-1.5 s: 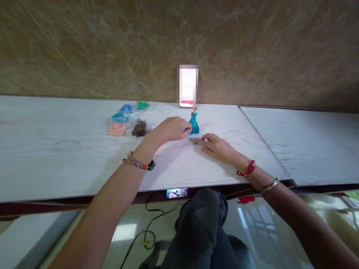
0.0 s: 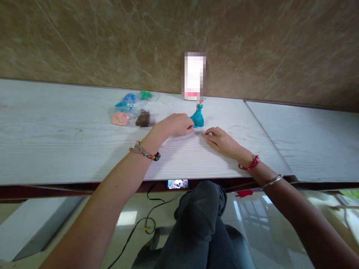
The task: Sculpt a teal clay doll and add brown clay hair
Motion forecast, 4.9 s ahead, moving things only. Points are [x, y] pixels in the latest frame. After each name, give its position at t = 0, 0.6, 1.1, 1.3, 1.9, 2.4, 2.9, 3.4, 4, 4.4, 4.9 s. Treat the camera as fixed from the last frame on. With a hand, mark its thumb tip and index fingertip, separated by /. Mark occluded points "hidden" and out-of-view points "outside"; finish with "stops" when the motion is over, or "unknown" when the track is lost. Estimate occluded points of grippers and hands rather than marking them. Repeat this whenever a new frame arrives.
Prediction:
left hand: [191, 129]/[188, 131] [196, 133]/[196, 134] [198, 134]/[203, 134] [198, 135]/[203, 134] [198, 137]/[202, 136] [198, 136]/[202, 135] [198, 138]/[203, 137] [196, 124]/[197, 127] [197, 134]/[202, 134] [196, 134]/[201, 134] [195, 133]/[199, 132]

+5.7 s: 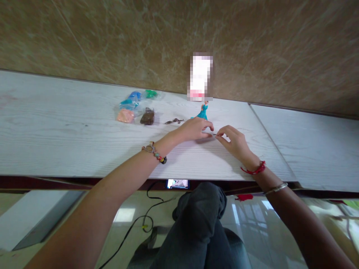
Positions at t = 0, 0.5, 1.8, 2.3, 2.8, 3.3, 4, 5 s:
small brown clay strand: [214, 134] [216, 134] [216, 120] [206, 99] [205, 100] stops
left hand: [209, 135]/[212, 132] [211, 134]/[213, 133] [196, 107]/[196, 111] [203, 109]/[203, 101] [205, 106]/[205, 100] [205, 107]/[205, 102] [203, 104]/[203, 100] [203, 104]/[202, 100]
right hand: [217, 136]/[216, 138] [217, 135]/[216, 136] [218, 120]/[218, 124] [209, 98]/[206, 103] [206, 99]/[206, 103] [208, 101]/[207, 104] [205, 103]/[205, 104] [203, 101]/[204, 102]

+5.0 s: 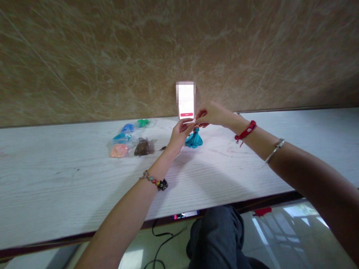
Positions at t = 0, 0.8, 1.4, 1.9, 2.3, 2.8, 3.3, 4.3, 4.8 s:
left hand: [194, 125]/[193, 121] [192, 125]/[194, 121] [187, 130]/[193, 122] [190, 133]/[196, 124] [190, 132]/[196, 123] [189, 133]/[195, 124] [188, 133]/[195, 123] [181, 136]/[188, 126] [169, 143]/[169, 141]
right hand: [194, 122]/[195, 123] [201, 123]/[200, 125] [203, 130]/[195, 121] [202, 130]/[196, 121] [203, 130]/[197, 120] [201, 131]/[194, 121] [202, 129]/[195, 117] [198, 138]/[203, 124] [195, 140]/[189, 133]

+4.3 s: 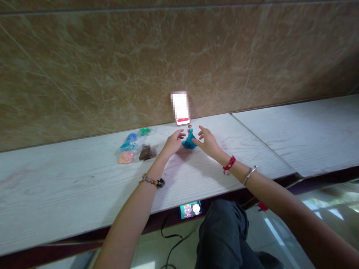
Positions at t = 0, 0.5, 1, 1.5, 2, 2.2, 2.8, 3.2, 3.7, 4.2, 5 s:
tiny brown clay piece: hidden hidden hidden hidden hidden [172, 143] [171, 142] [172, 141] [175, 134] [202, 124] [190, 122]
left hand: [179, 139]/[185, 130] [168, 147]/[169, 145] [168, 147]/[169, 145] [164, 144]/[164, 143] [166, 144]/[166, 147] [170, 143]/[172, 148] [170, 144]/[172, 146] [171, 142]/[172, 145] [167, 139]/[166, 143] [173, 150]/[174, 149] [176, 141]/[173, 142]
right hand: [193, 140]/[197, 127] [190, 141]/[185, 136] [183, 151]/[178, 151] [177, 149]/[176, 152] [174, 143]/[172, 144] [175, 141]/[172, 142] [173, 143]/[171, 145] [174, 141]/[172, 144] [176, 136]/[175, 138] [201, 123]/[204, 126] [192, 122]/[189, 124]

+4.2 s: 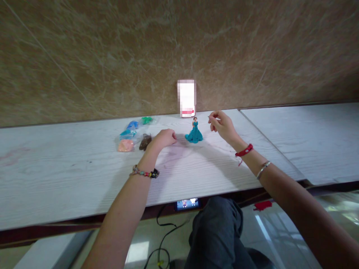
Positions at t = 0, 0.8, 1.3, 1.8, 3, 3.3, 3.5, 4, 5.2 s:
tiny brown clay piece: [209, 117] [196, 113] [195, 117] [195, 117] [205, 138] [204, 136] [204, 135] [204, 130] [190, 131]
left hand: [175, 142]/[176, 141] [179, 133]/[175, 134] [178, 134]/[175, 135] [178, 135]/[175, 136] [200, 136]/[202, 140] [204, 137]/[205, 140] [204, 137]/[204, 139] [188, 126]/[187, 128] [190, 135]/[191, 136]
right hand: [209, 116]/[211, 120] [198, 114]/[195, 116] [197, 116]/[195, 118] [197, 114]/[194, 118] [206, 136]/[206, 139] [204, 134]/[204, 137] [204, 133]/[204, 136] [204, 126]/[205, 132] [193, 130]/[192, 133]

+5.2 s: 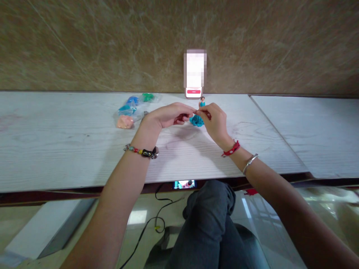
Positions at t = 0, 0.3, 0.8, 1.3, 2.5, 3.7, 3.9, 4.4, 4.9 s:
tiny brown clay piece: [196, 112] [206, 112] [219, 129] [216, 130] [215, 131] [213, 132] stops
left hand: [195, 116]/[197, 117] [194, 115]/[199, 117] [195, 118]/[198, 121] [196, 122]/[197, 124] [196, 120]/[199, 124] [196, 119]/[199, 123] [196, 118]/[199, 122] [200, 127]/[203, 132] [200, 128]/[203, 133]
right hand: [199, 111]/[197, 115] [206, 110]/[207, 116] [217, 129]/[220, 134] [216, 132]/[214, 131] [216, 130]/[214, 133] [217, 138]/[212, 134] [218, 138]/[214, 137] [217, 134]/[213, 133] [216, 139]/[214, 136]

